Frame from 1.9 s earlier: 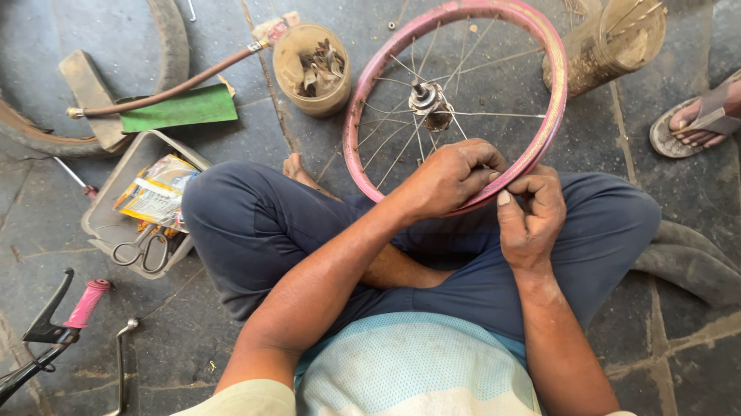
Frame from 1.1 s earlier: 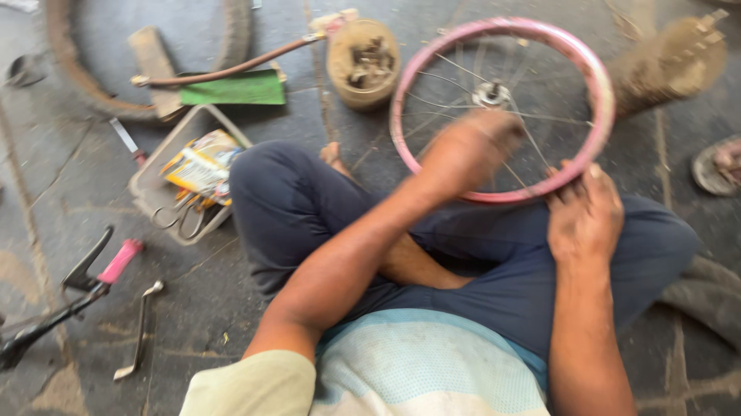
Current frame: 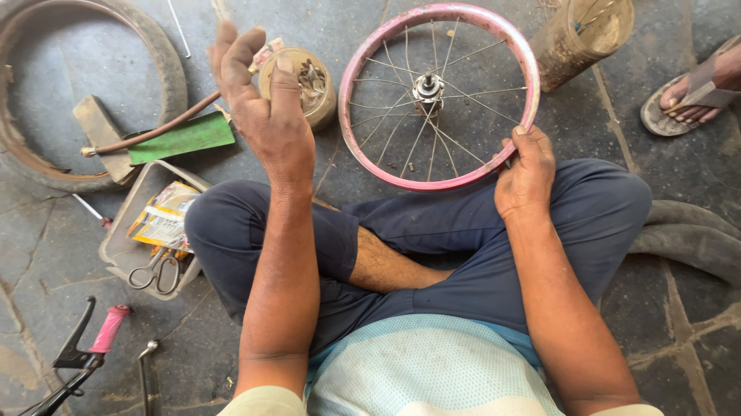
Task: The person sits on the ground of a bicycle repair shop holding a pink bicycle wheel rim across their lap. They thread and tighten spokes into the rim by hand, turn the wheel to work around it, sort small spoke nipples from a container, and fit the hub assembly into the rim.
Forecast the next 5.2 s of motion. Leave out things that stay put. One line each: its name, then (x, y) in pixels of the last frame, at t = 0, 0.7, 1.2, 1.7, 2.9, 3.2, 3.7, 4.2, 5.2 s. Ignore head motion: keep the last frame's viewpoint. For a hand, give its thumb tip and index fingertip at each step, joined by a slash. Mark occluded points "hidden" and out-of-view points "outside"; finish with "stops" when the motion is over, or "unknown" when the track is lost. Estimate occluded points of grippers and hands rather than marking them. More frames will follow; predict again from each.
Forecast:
pink spoked bicycle wheel: (439, 96) (442, 81) (449, 74) (451, 54) stops
grimy plastic jar of small parts: (306, 88) (301, 92) (320, 99) (324, 113) (376, 138) (393, 133) (418, 126) (395, 136) (365, 171)
handful of small nuts and washers: hidden hidden hidden hidden hidden hidden hidden (469, 115) (420, 123)
crumpled plastic scrap: hidden hidden hidden hidden hidden hidden hidden (458, 97) (384, 141)
left hand: (282, 66)/(263, 41) (281, 81)/(263, 67) (303, 90)/(293, 75) (315, 94)/(310, 81) (305, 60)/(379, 59) (331, 74)/(367, 34) (415, 121)/(385, 45) (362, 99)/(338, 67) (355, 100)/(349, 116)
right hand: (522, 130)/(521, 119) (515, 128)/(521, 110) (500, 129)/(505, 112) (440, 165)/(445, 137) (418, 139)/(419, 125) (497, 95)/(462, 45) (466, 67)/(418, 64) (516, 73)/(467, 61) (474, 93)/(420, 93)

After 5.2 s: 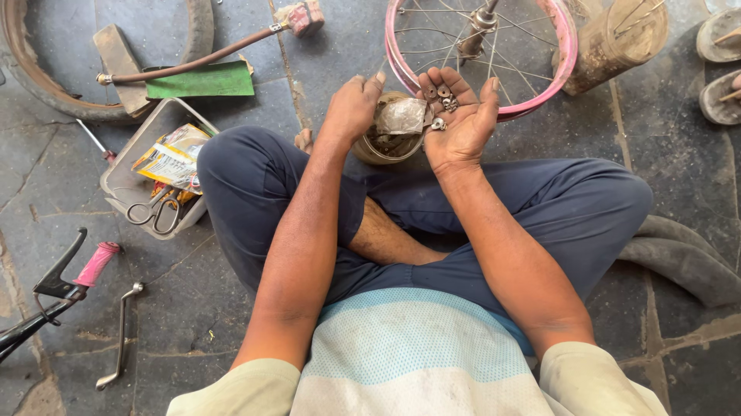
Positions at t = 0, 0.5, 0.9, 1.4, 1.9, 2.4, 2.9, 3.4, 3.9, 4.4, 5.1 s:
handful of small nuts and washers: (441, 103) (420, 96) (421, 98) (415, 99) (417, 100) (415, 101) hidden hidden hidden hidden hidden
small metal spoke nipple: hidden hidden hidden hidden hidden hidden (358, 48) (355, 46) (385, 71) (506, 61) (673, 46)
left hand: (380, 73)/(369, 90) (372, 69)/(369, 70) (399, 82)/(411, 70) (391, 80)/(401, 69) (407, 105)/(406, 82) (409, 94)/(407, 80) (351, 44)/(358, 48) (348, 46)/(357, 45) (380, 68)/(394, 60) (436, 106)/(435, 90) (474, 107)/(478, 103)
right hand: (499, 80)/(446, 73) (490, 74)/(419, 63) (494, 72)/(418, 59) (493, 70)/(414, 59) (491, 70)/(415, 60) (487, 69)/(411, 60) (387, 97)/(367, 68) (365, 113)/(379, 58) (390, 92)/(397, 72) (540, 31)/(542, 32) (673, 51)/(687, 36)

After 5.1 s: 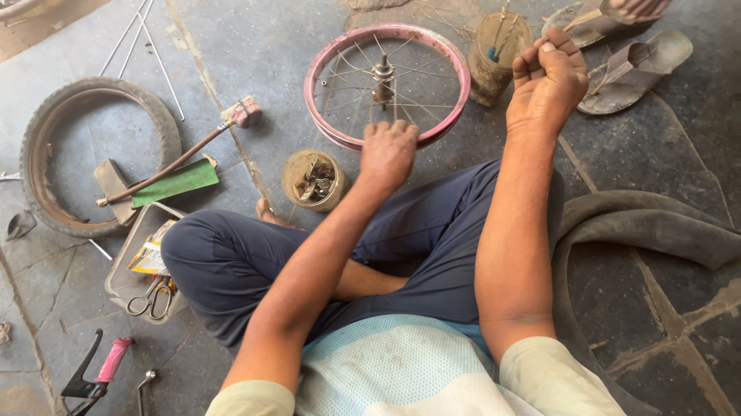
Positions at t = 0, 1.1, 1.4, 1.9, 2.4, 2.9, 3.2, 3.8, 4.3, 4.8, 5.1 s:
pink spoked bicycle wheel: (387, 87) (385, 88) (384, 88) (381, 69) (389, 82) (371, 74) (365, 69) (366, 84) (365, 78) (365, 64) (369, 72)
small metal spoke nipple: (546, 44) (511, 46) (500, 48) (490, 48) (455, 54) (429, 81) (393, 105) hidden hidden hidden hidden
left hand: (406, 140)/(411, 136) (445, 142)/(436, 92) (440, 138)/(422, 123) (384, 52)/(411, 85) (375, 67)/(408, 72) (376, 69)/(392, 71) (369, 73)/(380, 74) (381, 74)/(389, 73) (364, 52)/(385, 55) (367, 57)/(387, 56) (383, 69)/(396, 67)
right hand: (548, 47)/(554, 33) (512, 47)/(512, 38) (503, 49)/(502, 38) (492, 47)/(494, 36) (455, 53)/(450, 50) (433, 79)/(426, 73) (400, 103)/(392, 95) (383, 103)/(382, 91) (377, 102)/(376, 91) (429, 94)/(433, 106) (394, 120)/(399, 112)

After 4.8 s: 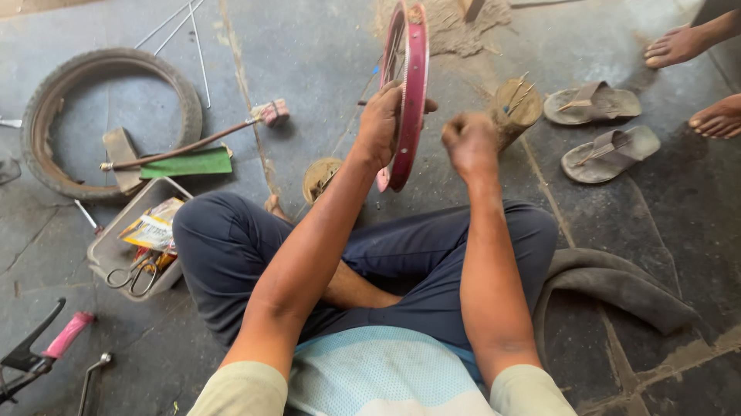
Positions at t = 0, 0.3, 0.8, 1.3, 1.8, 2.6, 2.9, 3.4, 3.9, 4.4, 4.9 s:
pink spoked bicycle wheel: (402, 95) (406, 102) (444, 149) (463, 191) (459, 198) (458, 197) (458, 197) (459, 197) stops
small metal spoke nipple: hidden hidden hidden hidden (497, 302) (489, 282) (492, 284) (495, 287) hidden hidden hidden
left hand: (404, 89)/(421, 93) (417, 102)/(428, 103) (464, 176)/(461, 187) (473, 241)/(478, 247) (482, 257)/(486, 251) (481, 257)/(484, 247) (480, 257)/(485, 248) (481, 257)/(485, 250) (483, 256)/(487, 249) (483, 257)/(486, 250) (479, 255)/(480, 249)
right hand: (447, 133)/(448, 145) (409, 150)/(413, 145) (495, 153)/(493, 139) (538, 237)/(537, 223) (508, 295)/(511, 285) (485, 279)/(492, 279) (489, 281)/(495, 283) (494, 282)/(499, 284) (496, 282)/(501, 285) (493, 287)/(502, 290) (492, 294)/(503, 297)

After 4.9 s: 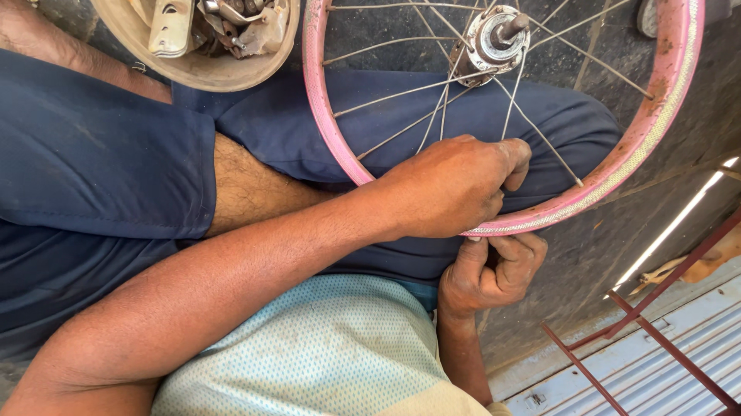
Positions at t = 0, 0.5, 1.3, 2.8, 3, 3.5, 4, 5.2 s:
pink spoked bicycle wheel: (500, 60) (504, 61) (505, 59) (496, 56) (495, 58) (492, 56) (494, 58) (489, 43)
left hand: (492, 194)/(499, 190) (492, 193)/(501, 188) (488, 192)/(500, 191) (464, 181)/(474, 164) (464, 182)/(472, 166) (460, 180)/(469, 165) (458, 180)/(467, 165) (464, 161)/(481, 145)
right hand: (476, 226)/(487, 231) (476, 224)/(486, 231) (481, 225)/(486, 223) (455, 195)/(467, 201) (451, 194)/(462, 199) (445, 190)/(458, 194) (447, 193)/(463, 197) (451, 175)/(456, 185)

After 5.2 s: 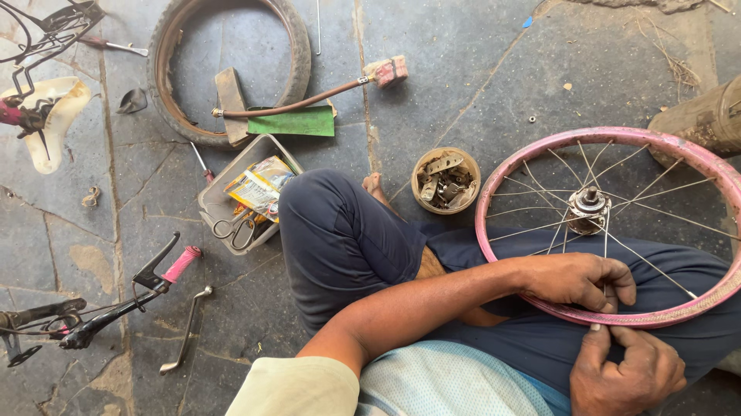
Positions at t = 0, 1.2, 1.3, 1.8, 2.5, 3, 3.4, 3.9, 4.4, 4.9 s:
small metal spoke nipple: hidden hidden hidden hidden hidden hidden hidden hidden (615, 324) (635, 341)
left hand: (609, 314)/(627, 305) (623, 287)/(635, 275) (624, 289)/(635, 276) (625, 286)/(644, 278) (625, 285)/(643, 279) (622, 284)/(641, 278) (623, 290)/(638, 276) (606, 279)/(624, 268) (611, 330)/(601, 301) (604, 322)/(611, 298)
right hand: (602, 337)/(609, 348) (609, 340)/(620, 342) (609, 343)/(623, 346) (612, 350)/(630, 356) (618, 351)/(629, 359) (615, 346)/(627, 360) (609, 342)/(625, 352) (596, 321)/(608, 327) (607, 330)/(622, 336) (632, 345)/(642, 348)

